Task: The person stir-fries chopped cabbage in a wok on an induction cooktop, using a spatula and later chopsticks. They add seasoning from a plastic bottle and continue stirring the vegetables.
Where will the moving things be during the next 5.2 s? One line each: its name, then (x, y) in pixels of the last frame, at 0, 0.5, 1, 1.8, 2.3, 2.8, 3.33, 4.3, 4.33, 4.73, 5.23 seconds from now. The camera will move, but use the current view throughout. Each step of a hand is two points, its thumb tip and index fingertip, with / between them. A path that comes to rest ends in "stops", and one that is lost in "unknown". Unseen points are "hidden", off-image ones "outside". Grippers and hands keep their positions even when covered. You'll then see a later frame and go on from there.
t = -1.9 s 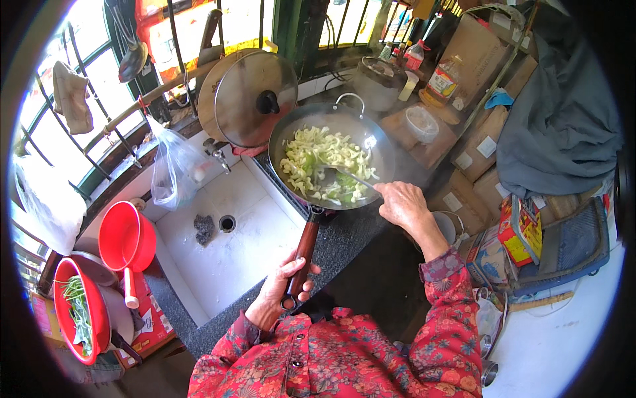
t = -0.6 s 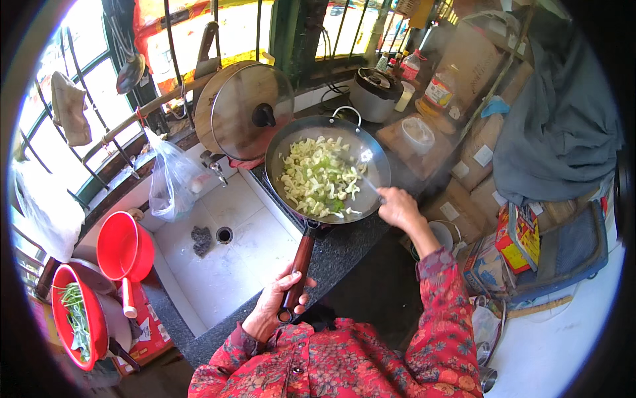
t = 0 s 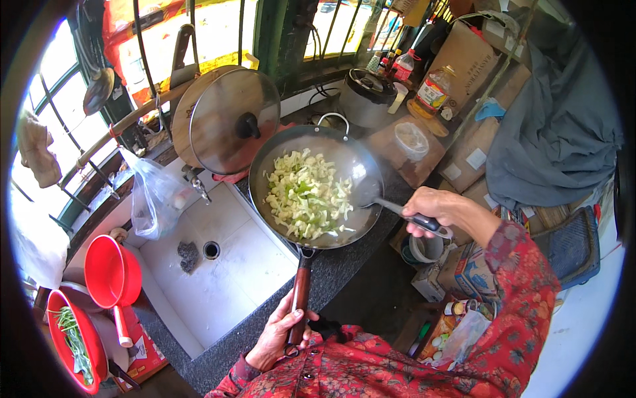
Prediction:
wok with wooden handle: (316, 187) (319, 184) (332, 177) (323, 176) (321, 175) (320, 187) (315, 191) stops
metal spatula: (396, 208) (356, 195) (374, 166) (367, 142) (321, 157) (375, 199) (374, 211) (321, 236) (320, 231) (302, 229) (339, 222)
chopped cabbage: (308, 193) (305, 190) (306, 192) (307, 194) (308, 206) (308, 209) (310, 205) (305, 197) stops
left hand: (299, 311)/(297, 287) (260, 300)/(269, 284) (239, 291)/(244, 276) (236, 289)/(241, 274) (235, 285)/(239, 270) (234, 282)/(240, 266) (258, 298)/(258, 270) (295, 311)/(288, 279) stops
right hand: (403, 212)/(407, 220) (389, 221)/(380, 206) (392, 175)/(392, 182) (397, 149)/(394, 146) (343, 149)/(354, 140) (427, 198)/(414, 185) (417, 223)/(417, 219) (358, 263)/(366, 261) (355, 257)/(362, 256) (331, 255)/(337, 253) (355, 254)/(363, 234)

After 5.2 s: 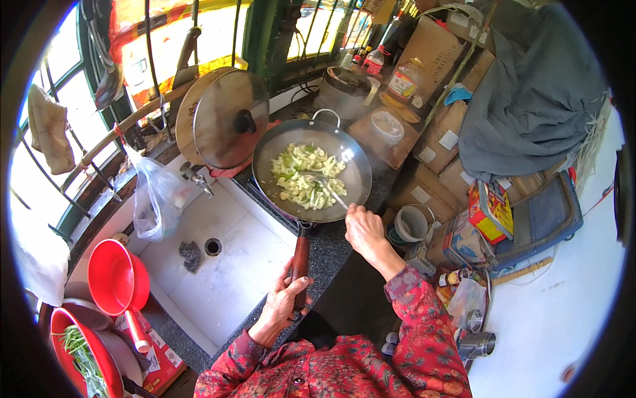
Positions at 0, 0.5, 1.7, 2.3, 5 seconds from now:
wok with wooden handle: (312, 171) (364, 173) (480, 366) stops
metal spatula: (336, 197) (339, 211) hidden hidden hidden
chopped cabbage: (307, 175) (470, 363) stops
left hand: (305, 279)/(294, 257) (265, 282)/(275, 273) (305, 276)/(308, 261) (306, 280)/(315, 267) (303, 275)/(314, 263)
right hand: (353, 226)/(358, 207) (363, 225)/(364, 223) (335, 351)/(335, 355) (300, 379)/(300, 378) unknown

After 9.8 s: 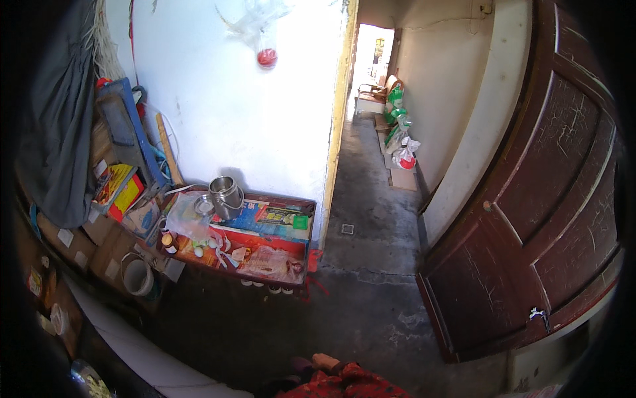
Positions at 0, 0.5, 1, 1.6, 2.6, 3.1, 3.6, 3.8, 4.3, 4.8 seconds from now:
metal spatula: hidden outside outside (106, 390) (97, 382) (89, 382) (99, 379) (95, 384) (97, 379) (93, 391)
right hand: (312, 365)/(314, 365) (309, 354)/(311, 353) outside (108, 370)/(102, 380) (84, 349)/(85, 364) (82, 360)/(82, 371) (88, 349)/(86, 357) (88, 359)/(86, 367) (90, 354)/(90, 365) (88, 371)/(88, 380)

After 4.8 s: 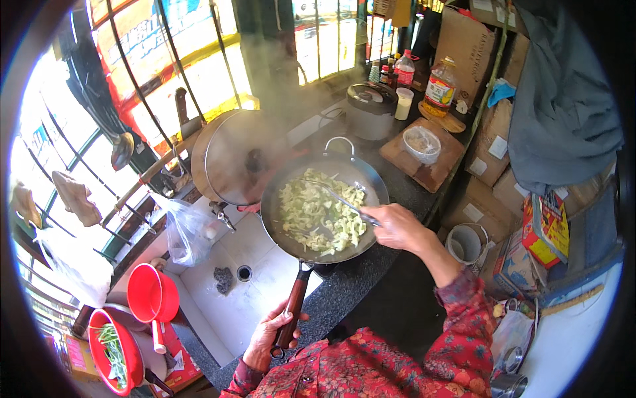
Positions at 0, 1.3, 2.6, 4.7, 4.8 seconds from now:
metal spatula: (348, 204) (372, 201) (386, 173) (358, 213) (358, 216)
chopped cabbage: (320, 211) (318, 209) (317, 209) (306, 236) (304, 237)
left hand: (288, 313)/(294, 296) (291, 316)/(294, 298) (244, 292)/(246, 278) (240, 282)/(238, 258) (239, 285)/(238, 257)
right hand: (381, 228)/(366, 216) (394, 212)/(383, 205) (417, 182)/(403, 176) (428, 211)/(404, 212) (435, 214)/(411, 212)

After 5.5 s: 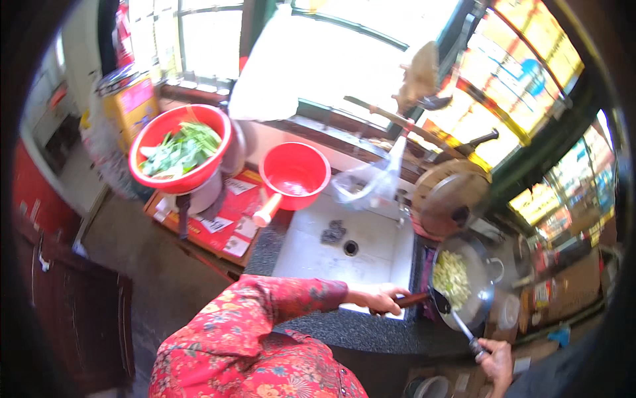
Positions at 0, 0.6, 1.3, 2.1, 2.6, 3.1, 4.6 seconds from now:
metal spatula: (460, 323) (459, 314) (462, 316) (438, 293) stops
left hand: (399, 315)/(409, 298) (396, 314)/(399, 299) (349, 316)/(352, 318) (357, 315)/(356, 301) (346, 312)/(345, 297) (332, 307)/(328, 298) (403, 344)/(398, 344)
right hand: (480, 353)/(479, 343) (456, 347)/(458, 335) (440, 343)/(450, 336) outside outside (478, 365)/(473, 368) (601, 195)/(599, 195)

